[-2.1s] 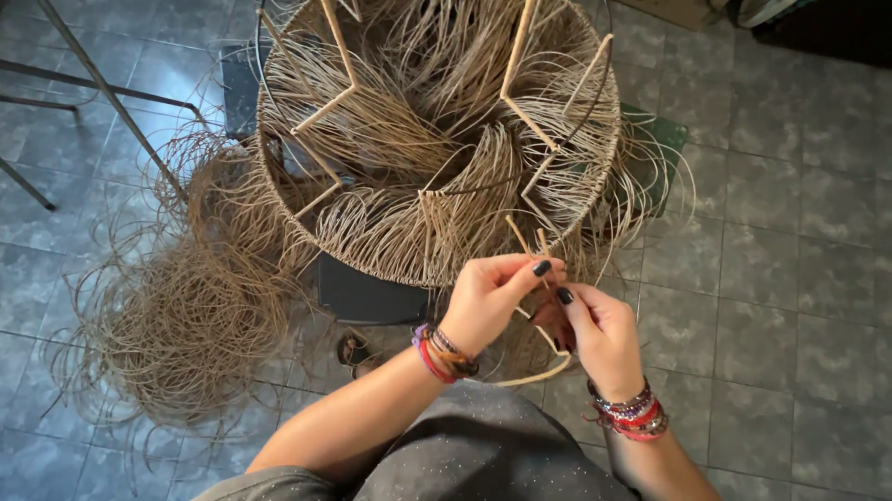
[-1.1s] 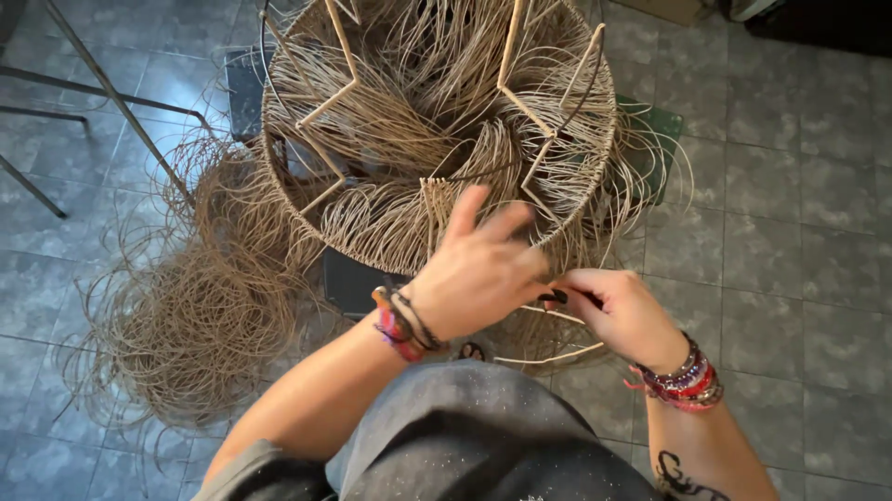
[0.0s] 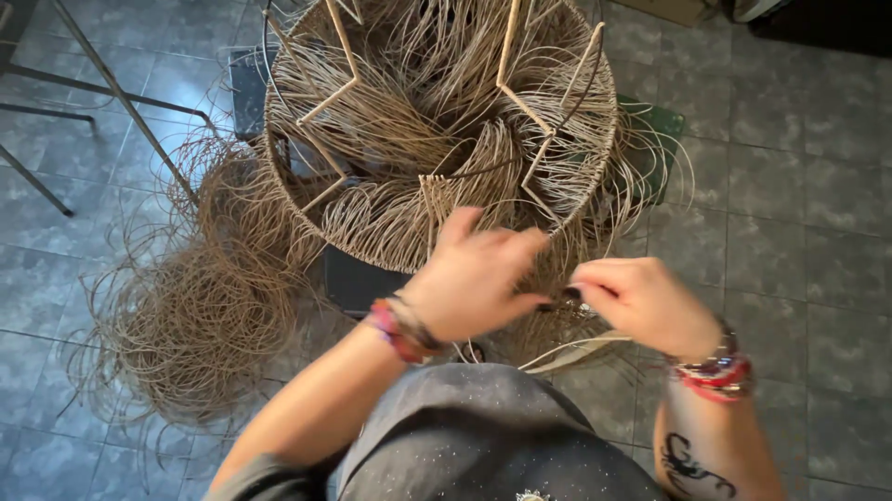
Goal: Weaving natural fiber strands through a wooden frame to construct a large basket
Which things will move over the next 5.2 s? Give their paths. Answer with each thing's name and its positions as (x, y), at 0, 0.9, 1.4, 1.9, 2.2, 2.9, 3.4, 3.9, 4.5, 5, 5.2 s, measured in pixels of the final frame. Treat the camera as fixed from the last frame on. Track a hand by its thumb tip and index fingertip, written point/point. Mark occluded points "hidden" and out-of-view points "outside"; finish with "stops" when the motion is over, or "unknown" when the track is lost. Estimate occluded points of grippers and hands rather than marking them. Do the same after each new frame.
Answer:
long tan fiber strand: (574, 345) (519, 253) (517, 268) (515, 265) (497, 244) (512, 252) (476, 228) (471, 201) (504, 181) (469, 164) (482, 182)
left hand: (549, 302)/(543, 241) (421, 270)/(414, 271) (471, 280)/(469, 225) (477, 280)/(471, 226) (354, 197)/(403, 221) (513, 300)/(513, 212) (413, 221)/(426, 222) (399, 188)/(410, 195) (465, 182)/(465, 156) (483, 206)/(478, 181) (487, 193)/(476, 181)
right hand: (580, 285)/(580, 299) (612, 265)/(595, 267) (561, 266)/(553, 270) (554, 263)/(544, 269) (593, 251)/(591, 266) (519, 264)/(520, 269) (540, 237)/(528, 250) (546, 220)/(544, 227) (554, 154)/(536, 163) (494, 165)/(489, 165) (493, 175)/(483, 168)

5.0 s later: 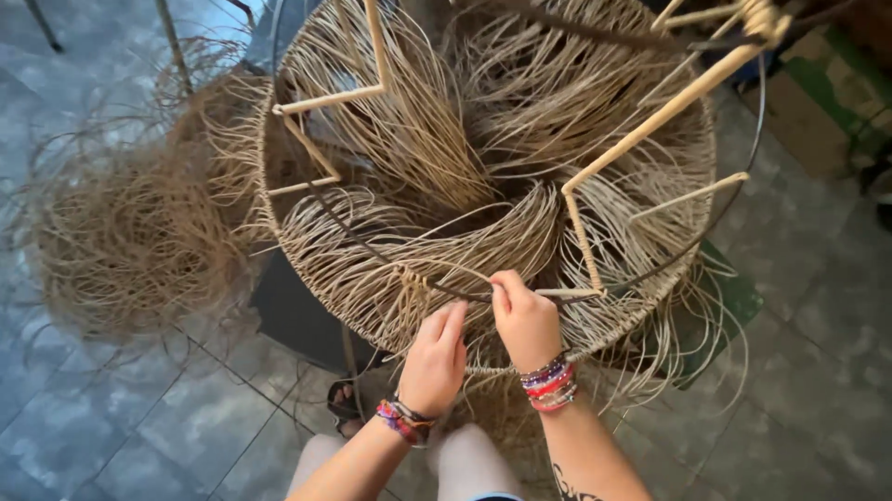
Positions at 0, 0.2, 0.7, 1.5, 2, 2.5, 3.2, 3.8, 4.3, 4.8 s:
long tan fiber strand: (467, 271) (474, 297) (468, 313) (492, 293) (482, 319) (477, 327) (474, 341) (393, 316) (401, 268) (399, 264)
left hand: (455, 337)/(465, 302) (475, 310)/(469, 287) (460, 362)/(465, 351) (484, 298)/(483, 280) (472, 378)/(462, 385) (498, 396)/(490, 399) (488, 346)/(491, 360) (496, 374)/(495, 397) (493, 359)/(492, 375) (486, 349)/(489, 366)
right hand: (498, 287)/(493, 284) (490, 302)/(481, 286) (466, 362)/(452, 347) (503, 327)/(496, 318) (495, 342)/(492, 334) (487, 333)/(482, 327) stops

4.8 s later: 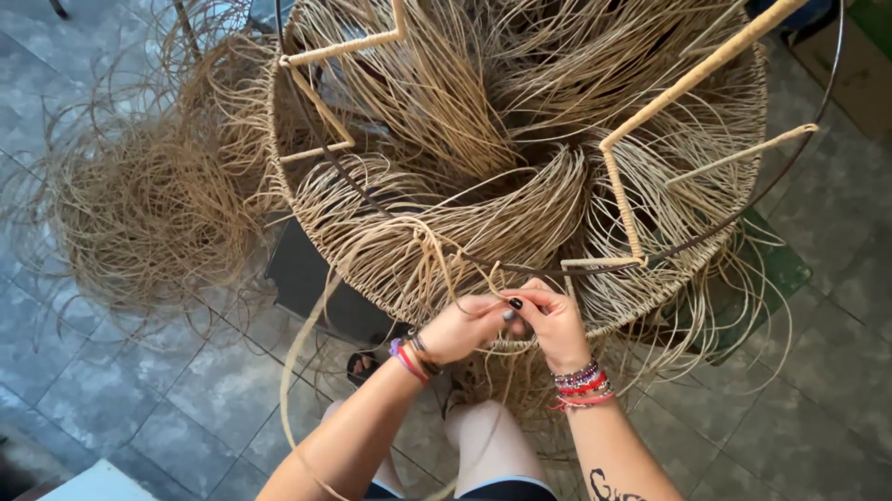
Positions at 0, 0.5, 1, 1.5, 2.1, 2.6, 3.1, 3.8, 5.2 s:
long tan fiber strand: (418, 227) (412, 224) (414, 228) (433, 233) (424, 232) (443, 208) (511, 136) (490, 267) hidden
left hand: (511, 317)/(514, 335) (506, 326)/(507, 335) (504, 342)/(494, 338) (471, 369)/(470, 370) (491, 369)/(488, 367) (481, 288)/(485, 280) (468, 215)/(468, 216) (458, 310)/(461, 307) (242, 294)/(247, 273)
right hand: (509, 299)/(501, 292) (502, 297)/(494, 291) (502, 296)/(496, 288) (497, 295)/(489, 287) (492, 294)/(484, 285) (494, 294)/(487, 293) (491, 309)/(477, 303) (464, 330)/(455, 323) (307, 335)/(276, 293)

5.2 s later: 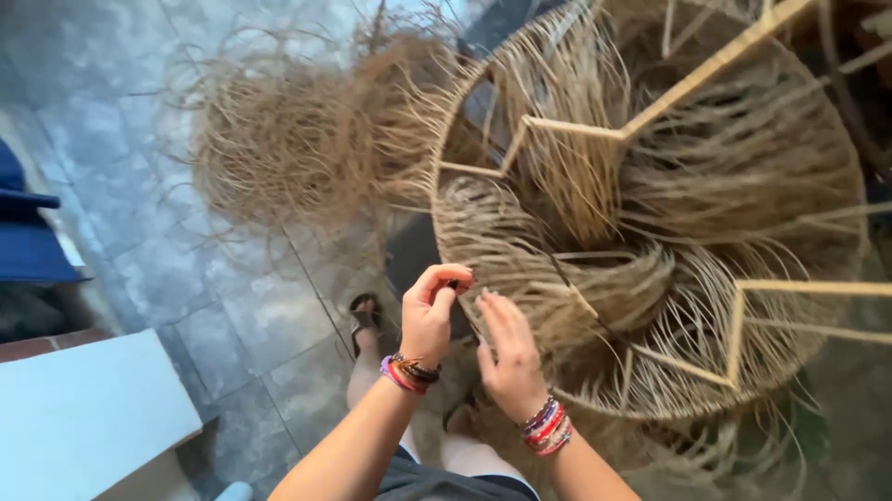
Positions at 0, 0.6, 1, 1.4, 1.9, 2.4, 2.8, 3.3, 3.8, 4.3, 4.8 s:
long tan fiber strand: hidden hidden hidden (297, 89) (333, 45) (346, 109) (444, 149) (431, 232) (419, 277) (417, 285) (413, 262)
left hand: (452, 291)/(468, 280) (325, 185)/(325, 170) (307, 162)/(307, 149) (324, 140)/(359, 151) (300, 64)/(326, 77) (280, 35)/(349, 38) (409, 210)/(393, 228) (397, 201)/(402, 218) (382, 232)/(385, 221) (376, 200)/(386, 205) (372, 157)/(361, 153)
right hand: (485, 341)/(479, 301) (356, 191)/(354, 166) (347, 183)/(353, 165) (327, 126)/(320, 110) (371, 97)/(359, 115) (392, 164)/(379, 172) (442, 186)/(426, 189) (464, 253)/(456, 247) (451, 319)/(446, 306) (457, 355)/(456, 336) (472, 352)/(455, 337)

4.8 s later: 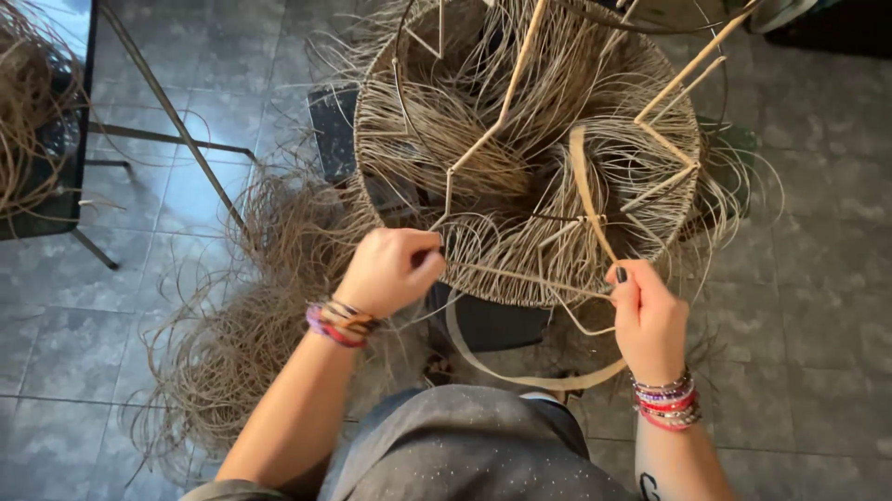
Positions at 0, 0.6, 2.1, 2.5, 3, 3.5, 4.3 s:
long tan fiber strand: (537, 281) (505, 255) (444, 271) (427, 272) (389, 279) (365, 297) (331, 299)
left hand: (439, 262)/(427, 269) (497, 277)/(489, 281) (449, 289)/(437, 300) (419, 296)/(408, 303) (387, 297)/(381, 299) (360, 305)/(363, 297) (307, 331)/(297, 320)
right hand: (627, 279)/(608, 285) (525, 261)/(514, 271) (486, 281)/(466, 286) (472, 276)/(457, 284) (425, 282)/(408, 290) (388, 287)/(378, 299) (372, 276)/(368, 283)

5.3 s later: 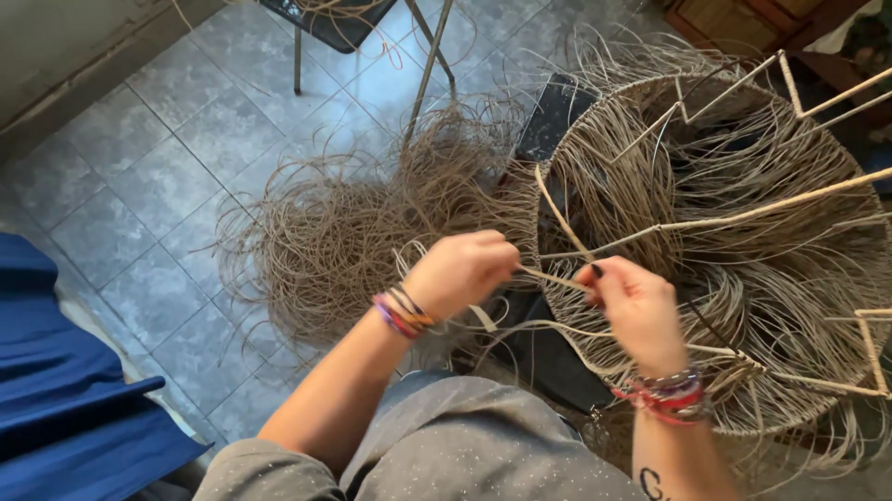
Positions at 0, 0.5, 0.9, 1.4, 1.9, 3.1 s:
long tan fiber strand: (551, 277) (547, 260) (556, 309) (561, 277) (560, 273) (585, 283)
left hand: (515, 275)/(505, 270) (533, 276)/(527, 273) (527, 276)/(521, 276) (526, 262)/(512, 258) (490, 247)/(485, 249) (552, 256)/(556, 250)
right hand: (602, 274)/(577, 284) (572, 280)/(553, 287) (594, 280)/(571, 292) (604, 281)/(584, 289) (637, 287)/(616, 295) (626, 308)/(599, 313)

